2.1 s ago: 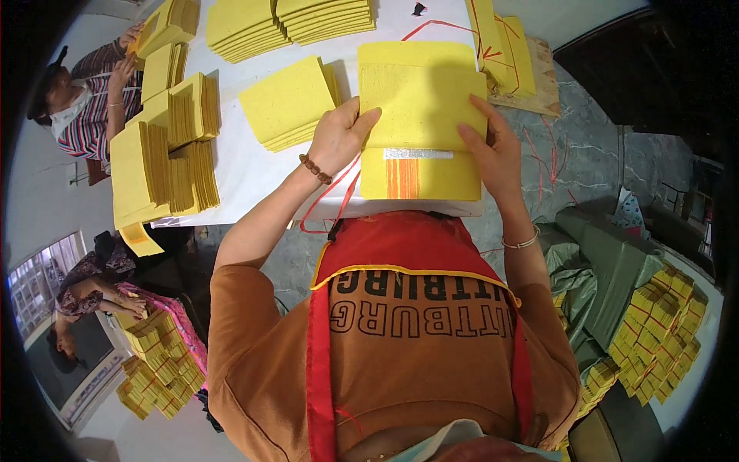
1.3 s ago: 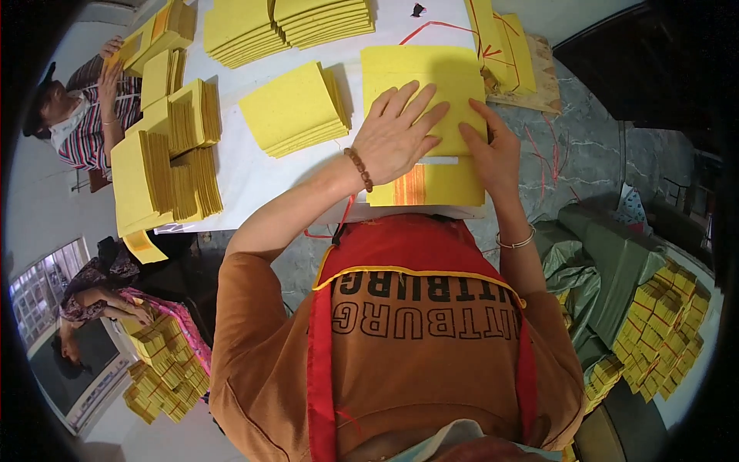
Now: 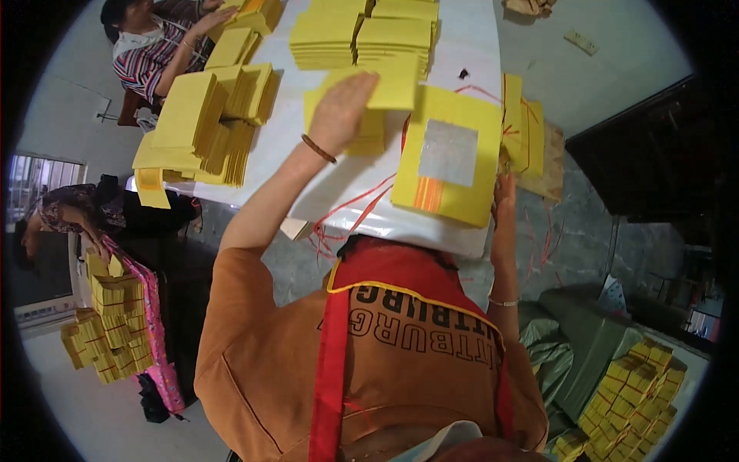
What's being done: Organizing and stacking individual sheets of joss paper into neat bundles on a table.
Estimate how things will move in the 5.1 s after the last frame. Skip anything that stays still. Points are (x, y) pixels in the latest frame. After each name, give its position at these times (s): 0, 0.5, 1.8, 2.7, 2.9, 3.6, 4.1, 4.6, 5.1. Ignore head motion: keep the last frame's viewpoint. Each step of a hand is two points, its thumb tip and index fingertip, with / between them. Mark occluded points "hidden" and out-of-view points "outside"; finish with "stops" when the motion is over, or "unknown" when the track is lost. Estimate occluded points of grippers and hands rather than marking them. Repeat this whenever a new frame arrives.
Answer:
folded yellow joss paper sheets: (372, 83) (352, 117) stops
yellow joss paper sheets with silver foil: (448, 156) (448, 156) (448, 156) (452, 154) (451, 153) (452, 144) (448, 174) (454, 149) (455, 149)
left hand: (361, 106)/(377, 80) (355, 141)/(362, 118) (412, 205)/(429, 182) (419, 188)/(421, 182) (414, 186)/(412, 185) (416, 173)/(430, 144) (405, 184)/(423, 179) (422, 144)/(414, 124) (448, 198)/(468, 165)
right hand: (508, 198)/(510, 176) (489, 203)/(496, 186) (493, 191)/(480, 175) (500, 197)/(478, 174) (501, 193)/(478, 174) (478, 191)/(481, 173) (470, 212)/(470, 193) (483, 167)/(490, 151) (485, 167)/(491, 153)

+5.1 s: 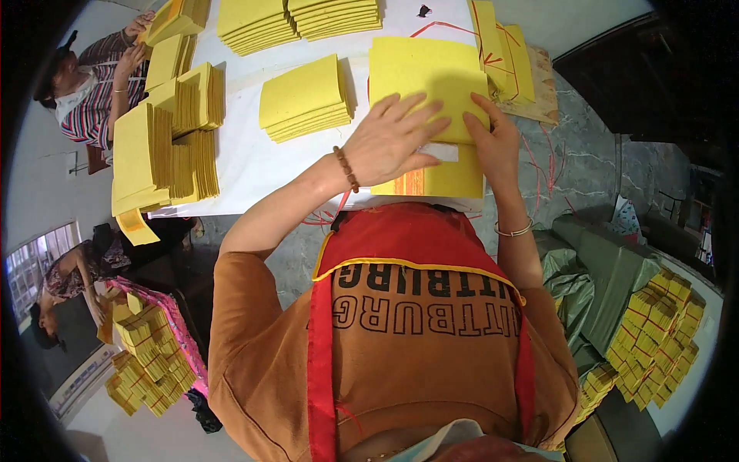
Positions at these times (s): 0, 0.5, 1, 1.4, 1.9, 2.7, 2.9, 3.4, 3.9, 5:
yellow joss paper sheets with silver foil: (427, 104) (426, 106) (336, 53) (304, 88) (298, 85) stops
yellow joss paper sheets with silver foil: hidden hidden (422, 116) (422, 116) (422, 116) (422, 116) (422, 116) (423, 111) (422, 109) (429, 129)
left hand: (431, 160)/(447, 119) (426, 149)/(442, 114) (313, 71)/(336, 39) (305, 119)/(316, 90) (303, 116)/(312, 80) (404, 187)/(398, 110) (396, 185)/(403, 134) (391, 159)/(391, 152) (384, 153)/(386, 154) (380, 147)/(389, 135)
right hand: (468, 115)/(472, 96) (448, 166)/(453, 129) (476, 154)/(496, 126) (475, 169)/(489, 144) (481, 164)/(489, 140) (481, 143)/(486, 125) (457, 163)/(456, 143) (481, 151)/(461, 145) (490, 150)/(460, 140) (459, 159)/(463, 136)

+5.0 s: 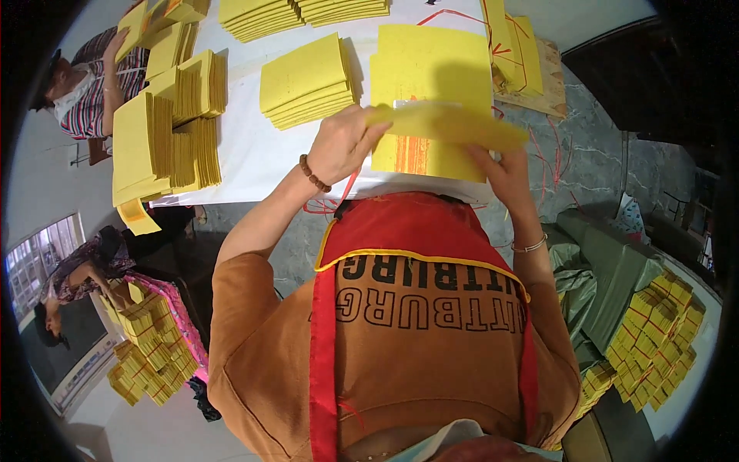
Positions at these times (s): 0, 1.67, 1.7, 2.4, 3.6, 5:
yellow joss paper sheets with silver foil: (439, 120) (434, 82) (420, 68) (309, 76) (300, 67) (300, 67)
left hand: (388, 137)/(397, 124) (406, 101)/(430, 68) (397, 91)/(422, 59) (310, 118)/(317, 80) (397, 173)/(410, 146) (395, 175)/(410, 158)
right hand: (468, 151)/(473, 128) (479, 140)/(503, 101) (479, 141)/(505, 102) (471, 147)/(474, 122) (473, 148)/(463, 126) (465, 164)/(465, 135)

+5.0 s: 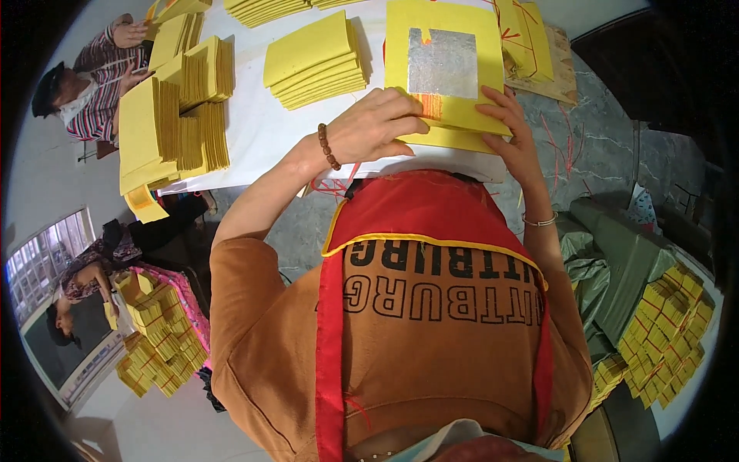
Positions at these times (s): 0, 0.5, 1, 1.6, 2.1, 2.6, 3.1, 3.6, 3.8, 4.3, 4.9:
yellow joss paper sheets with torn silver foil: (443, 67) (444, 69) (444, 64) (445, 99) (444, 68) (447, 70) (444, 69) (443, 65) (369, 16) (310, 47) (309, 45)
left hand: (407, 149)/(422, 130) (408, 141)/(417, 128) (395, 108)/(412, 86) (394, 119)/(406, 102) (398, 70)/(392, 66) (454, 123)/(473, 80) (448, 120)/(461, 86) (438, 90)/(452, 60) (344, 41)/(367, 8) (306, 69)/(314, 44) (327, 74)/(314, 49)
right hand: (478, 138)/(477, 108) (481, 138)/(479, 107) (486, 120)/(485, 105) (487, 129)/(484, 110) (484, 81)/(490, 63) (486, 83)/(491, 65) (458, 125)/(472, 84) (507, 101)/(503, 72) (516, 100)/(508, 77) (505, 106)/(499, 89) (495, 106)/(493, 89)

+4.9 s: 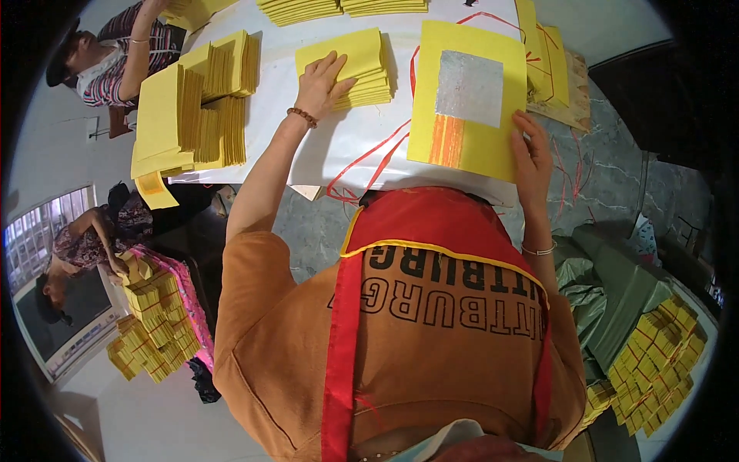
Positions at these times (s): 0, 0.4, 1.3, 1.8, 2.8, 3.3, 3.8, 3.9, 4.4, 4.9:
stack of folded yellow joss paper: (344, 70) (344, 70) (344, 70) (344, 70) (344, 70) (354, 73) (354, 71) (336, 67) (320, 58) (329, 52)
left hand: (354, 83)/(343, 56) (363, 94)/(350, 55) (344, 86)/(365, 64) (348, 94)/(367, 80) (334, 67)/(336, 48) (328, 66)/(301, 77) (327, 67)/(333, 65) (313, 70)/(312, 65) (309, 85)/(273, 54) (324, 88)/(293, 50)
right hand: (514, 135)/(514, 117) (512, 134)/(512, 116) (506, 131)/(508, 113) (505, 132)/(505, 114) (320, 73)/(331, 46) (371, 72)/(381, 51) (374, 63)/(394, 48) (349, 62)/(372, 38) (350, 67)/(339, 9) (348, 52)/(338, 7)

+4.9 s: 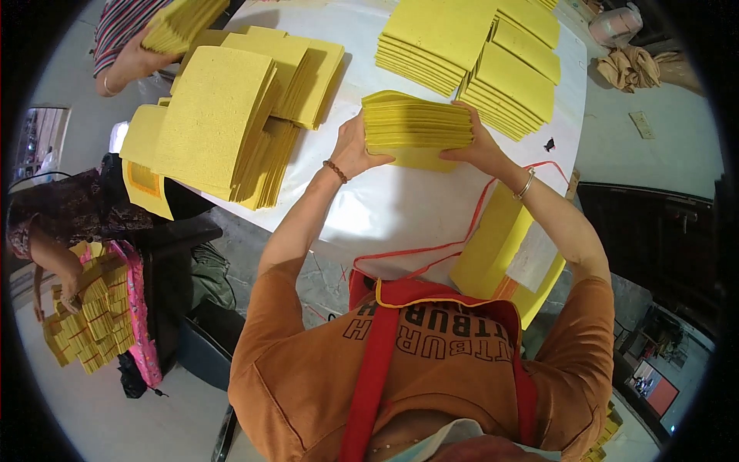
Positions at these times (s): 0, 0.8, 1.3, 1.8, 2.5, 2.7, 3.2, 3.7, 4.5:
stack of folded yellow joss paper: (416, 129) (399, 108) (410, 122) (419, 126) (433, 83) (454, 12) outside outside outside
left hand: (386, 159)/(378, 102) (391, 142)/(357, 93) (401, 166)/(355, 91) (408, 173)/(376, 105) (401, 89)/(399, 71) (405, 5)/(416, 10) outside outside outside
right hand: (443, 150)/(455, 94) (448, 139)/(440, 102) (426, 172)/(415, 121) (429, 175)/(416, 129) (446, 85)/(433, 73) (510, 51)/(489, 45) (612, 206)/(606, 192) (591, 236)/(586, 227) (581, 254)/(578, 242)

